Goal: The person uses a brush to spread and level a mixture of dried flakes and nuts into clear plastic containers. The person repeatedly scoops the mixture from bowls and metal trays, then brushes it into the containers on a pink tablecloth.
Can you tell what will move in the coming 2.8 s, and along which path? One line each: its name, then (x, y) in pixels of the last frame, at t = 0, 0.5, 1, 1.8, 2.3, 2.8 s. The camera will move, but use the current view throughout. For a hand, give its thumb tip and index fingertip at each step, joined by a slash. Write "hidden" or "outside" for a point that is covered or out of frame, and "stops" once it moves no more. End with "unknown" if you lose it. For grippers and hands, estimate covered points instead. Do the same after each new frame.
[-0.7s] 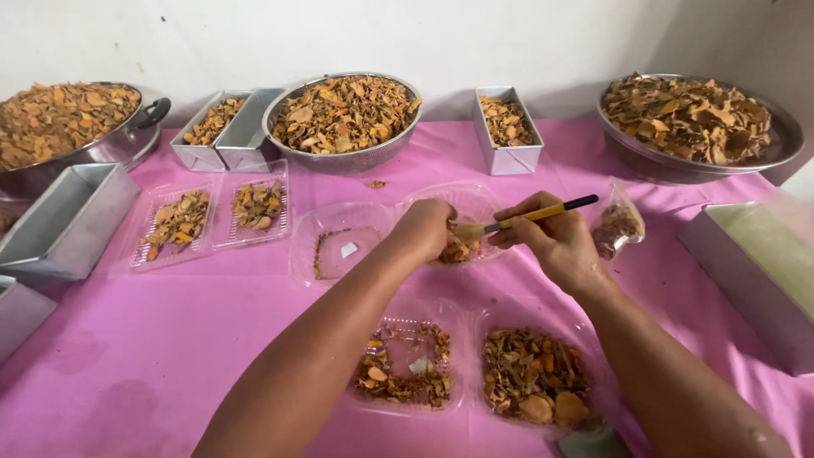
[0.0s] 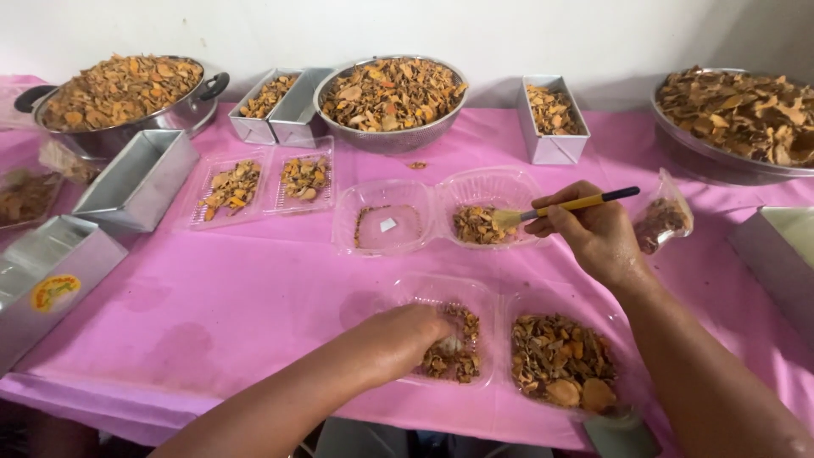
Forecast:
yellow-handled brush: (566, 206) (585, 211) (544, 282) (525, 303) (613, 217) (554, 267)
left hand: (423, 352)/(442, 357) (435, 330)/(453, 304) (446, 327)/(449, 286) (444, 314)/(442, 280) (473, 202)/(481, 181) (405, 243)/(452, 203)
right hand: (550, 207)/(543, 207) (559, 218)/(552, 209) (523, 301)/(507, 286) (517, 318)/(499, 312) (590, 227)/(582, 227) (548, 285)/(529, 280)

